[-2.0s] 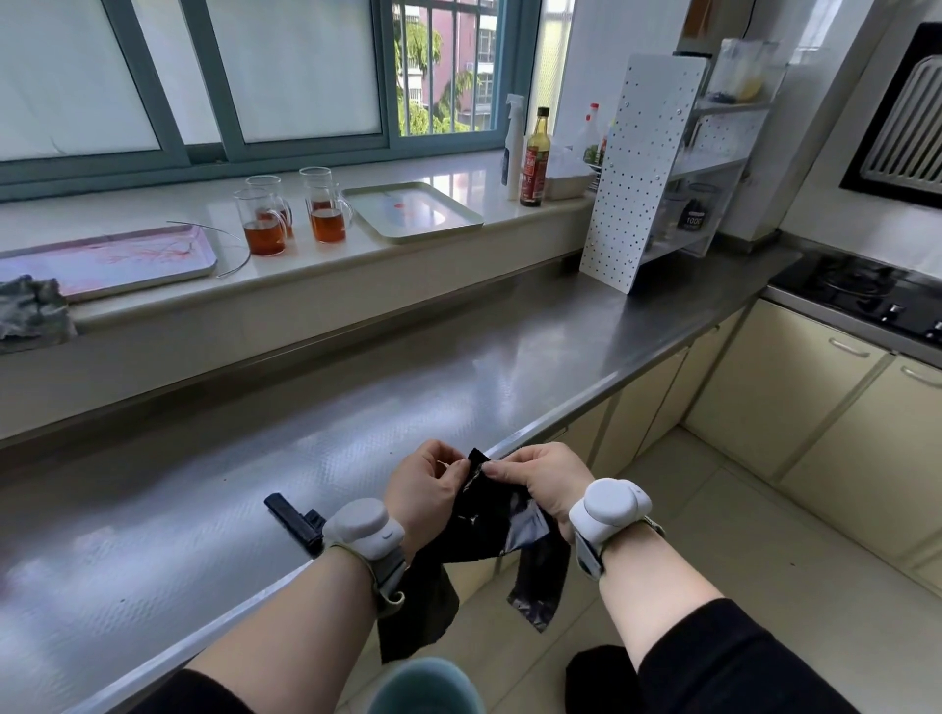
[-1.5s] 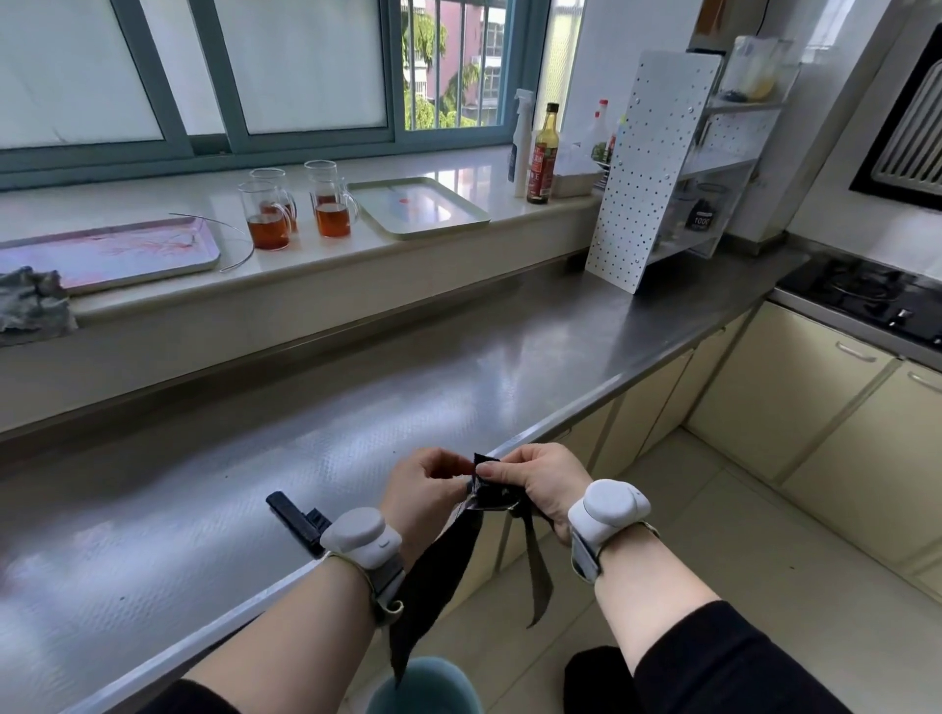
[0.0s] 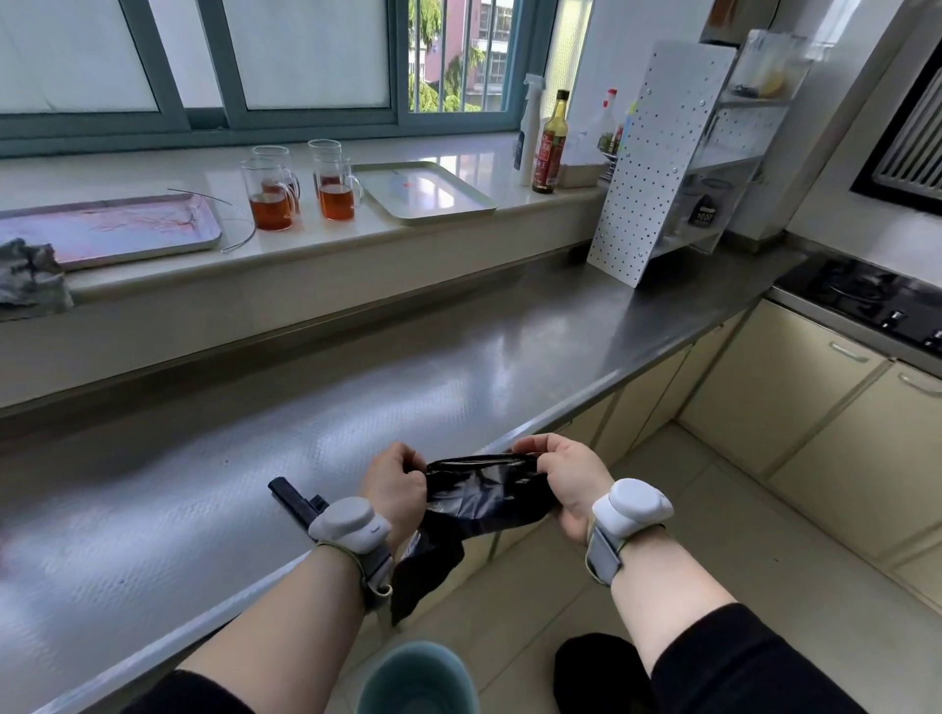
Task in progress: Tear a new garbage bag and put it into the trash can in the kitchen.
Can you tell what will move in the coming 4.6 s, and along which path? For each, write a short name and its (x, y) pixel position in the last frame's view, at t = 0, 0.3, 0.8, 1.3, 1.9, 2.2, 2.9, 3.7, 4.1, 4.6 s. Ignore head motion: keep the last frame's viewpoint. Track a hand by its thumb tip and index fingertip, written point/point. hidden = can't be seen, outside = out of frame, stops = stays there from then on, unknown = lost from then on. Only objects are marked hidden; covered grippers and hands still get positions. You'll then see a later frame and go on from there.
empty black garbage bag: (474, 501) (457, 505) (454, 531) (447, 534) (450, 531) (452, 539) (458, 531) (484, 534) (486, 534) (500, 532)
left hand: (406, 476)/(424, 468) (398, 469)/(409, 455) (451, 452)/(451, 451) (433, 446)/(434, 448) (429, 449)/(427, 442) (416, 456)/(428, 455) (419, 486)/(419, 423) (482, 477)/(484, 433) (483, 465)/(474, 436) (489, 464)/(487, 441)
right hand: (539, 478)/(513, 453) (562, 487)/(524, 472) (451, 477)/(457, 467) (472, 474)/(475, 492) (466, 489)/(474, 495) (460, 485)/(482, 500) (474, 485)/(482, 493) (483, 487)/(479, 491) (509, 476)/(506, 485) (511, 497)/(524, 498)

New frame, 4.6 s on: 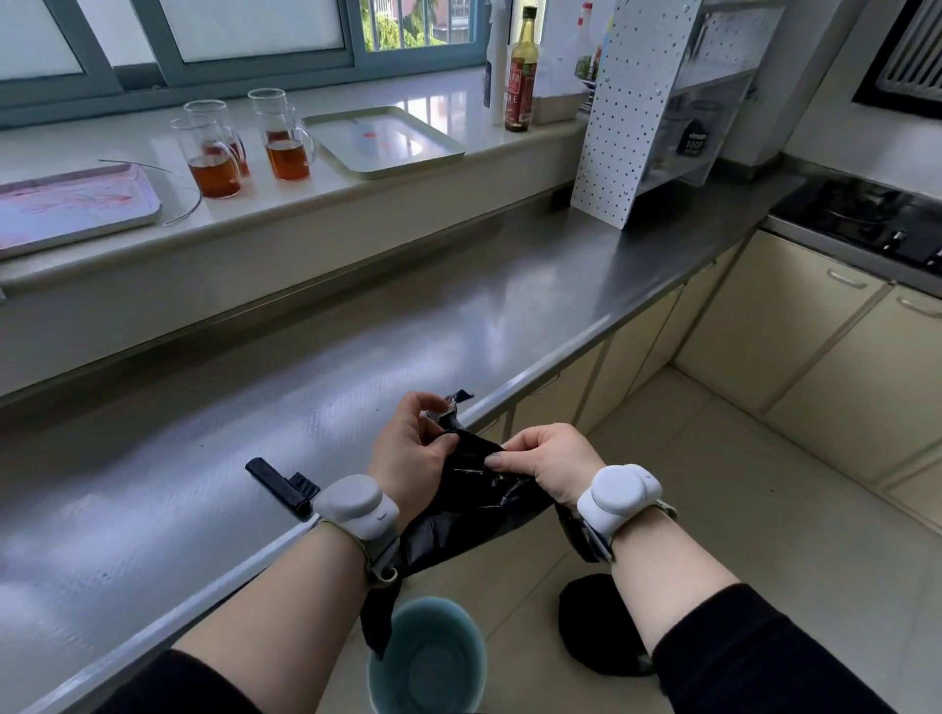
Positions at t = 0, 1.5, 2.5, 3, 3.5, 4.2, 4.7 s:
empty black garbage bag: (471, 501) (561, 524) (564, 518) (555, 481) (556, 462) (514, 482) (501, 482)
left hand: (457, 432)/(452, 408) (554, 454)/(566, 454) (534, 460)/(547, 461) (502, 449)/(504, 454) (470, 450)/(491, 451) (430, 445)/(442, 450) (392, 482)/(404, 472)
right hand: (481, 464)/(495, 463) (553, 456)/(567, 457) (545, 442)/(556, 465) (583, 431)/(566, 436) (601, 432)/(594, 439) (544, 457)/(558, 466) (595, 451)/(576, 442)

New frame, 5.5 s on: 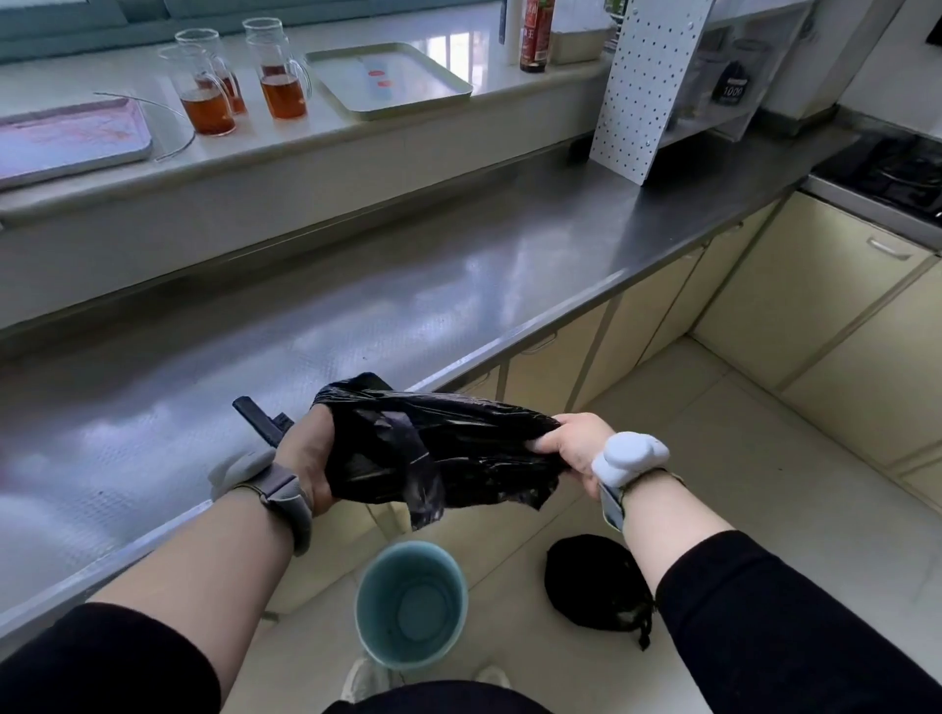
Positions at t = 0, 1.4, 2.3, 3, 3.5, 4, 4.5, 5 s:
empty black garbage bag: (437, 449) (367, 544) (391, 599) (420, 609) (424, 647) (406, 631) (404, 613) (407, 609)
left hand: (378, 407)/(379, 413) (257, 538)/(267, 528) (321, 575)/(321, 588) (414, 614)/(427, 588) (352, 614)/(357, 605) (362, 621)/(363, 585) (349, 597)/(340, 596) (364, 604)/(357, 583)
right hand: (522, 449)/(519, 439) (461, 498)/(461, 505) (481, 558)/(471, 549) (419, 624)/(435, 562) (478, 608)/(480, 612) (452, 596)/(452, 587) (454, 587)/(459, 570) (451, 591)/(449, 563)

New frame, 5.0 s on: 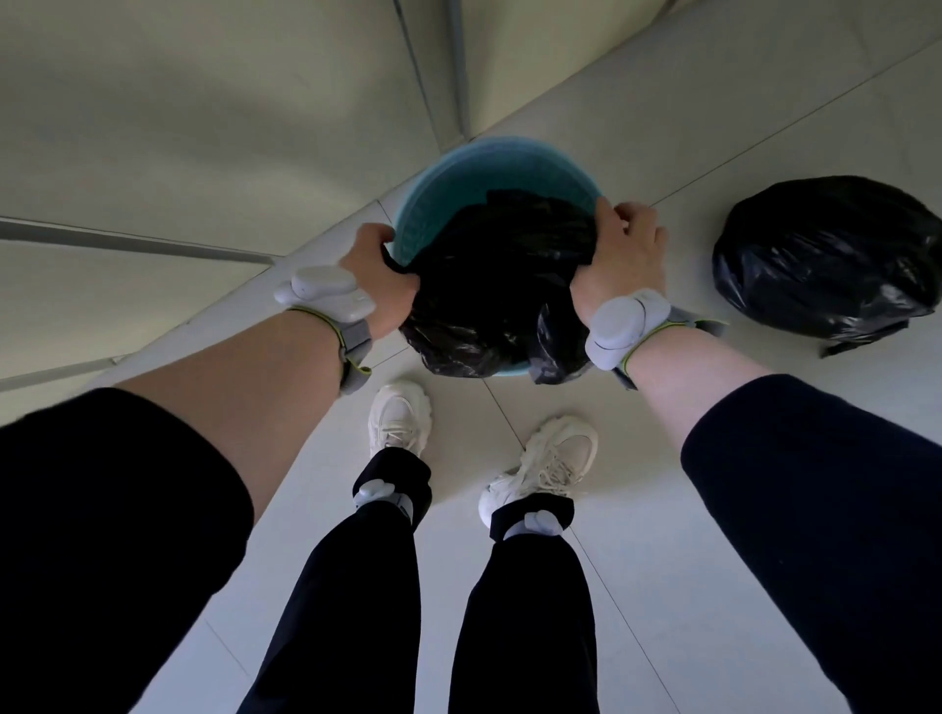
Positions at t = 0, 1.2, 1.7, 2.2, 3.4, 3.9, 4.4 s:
empty black garbage bag: (497, 287) (499, 219) (507, 225) (521, 260) (516, 253) (523, 252) (522, 247)
left hand: (405, 269)/(386, 224) (390, 164)/(394, 195) (385, 258)/(397, 248) (377, 293)/(393, 280) (368, 277)/(410, 292) (425, 350)/(427, 315) (408, 325)/(414, 320)

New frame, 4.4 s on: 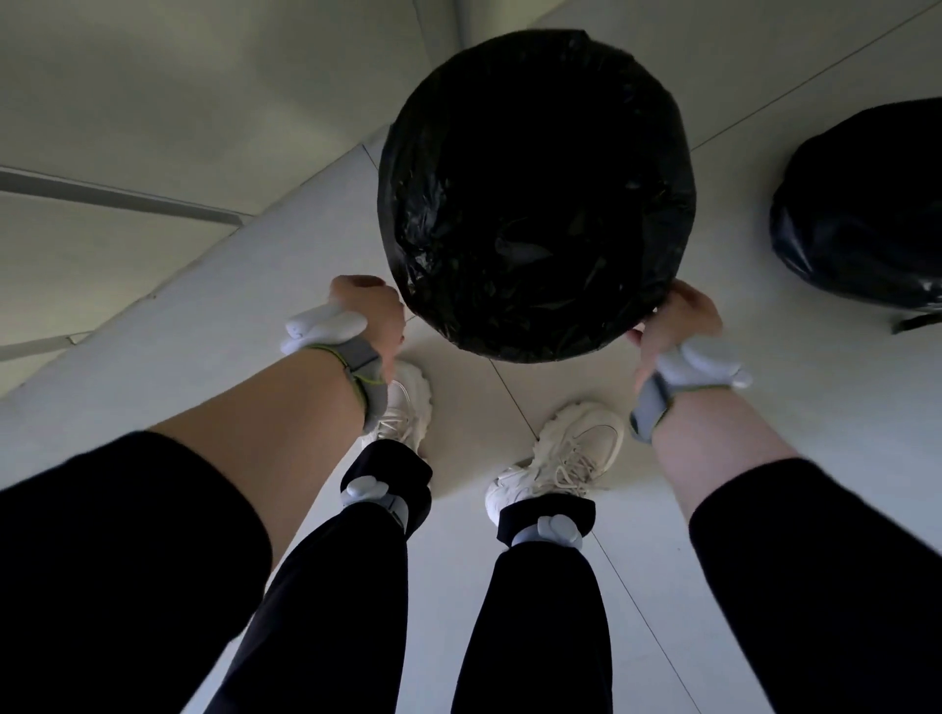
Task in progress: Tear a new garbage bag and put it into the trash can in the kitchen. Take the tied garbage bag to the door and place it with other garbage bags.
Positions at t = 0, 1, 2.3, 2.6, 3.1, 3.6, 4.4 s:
empty black garbage bag: (537, 196) (530, 197) (488, 228) stops
left hand: (395, 298)/(401, 291) (476, 289)/(454, 254) unknown
right hand: (648, 294)/(645, 283) (520, 267)/(538, 251) unknown

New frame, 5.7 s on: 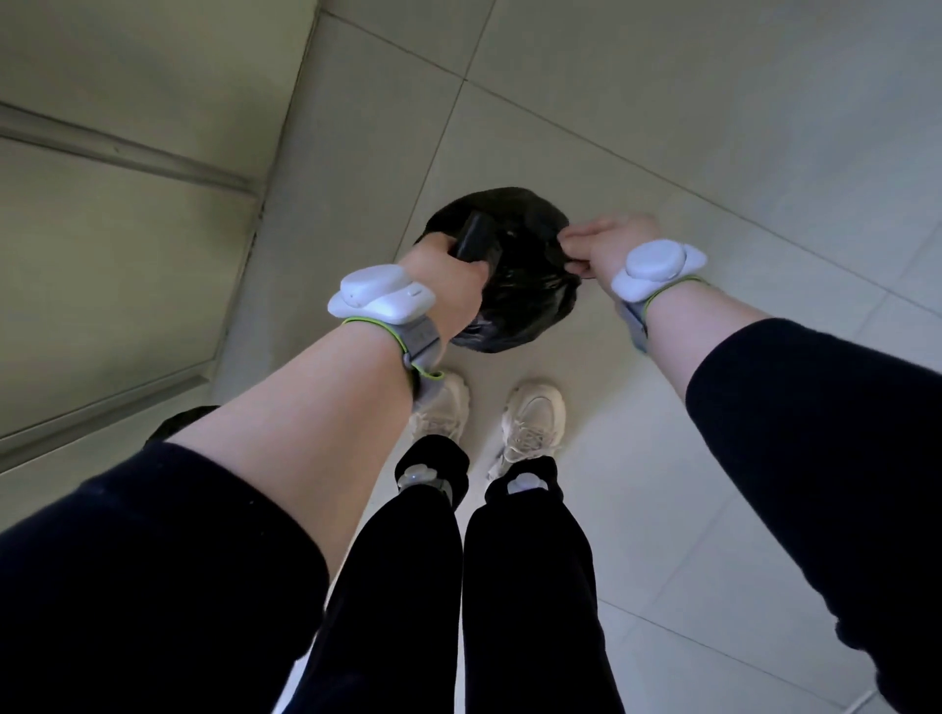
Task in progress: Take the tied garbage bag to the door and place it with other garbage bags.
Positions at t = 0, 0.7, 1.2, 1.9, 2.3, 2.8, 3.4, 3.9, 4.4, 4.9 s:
roll of black garbage bags: (469, 243) (375, 306) hidden hidden hidden hidden hidden hidden hidden hidden
tied full black garbage bag: (508, 272) (561, 296) hidden hidden hidden hidden hidden hidden hidden hidden
left hand: (482, 259)/(476, 254) (442, 315)/(422, 351) unknown
right hand: (565, 246)/(553, 242) (578, 279)/(559, 257) unknown

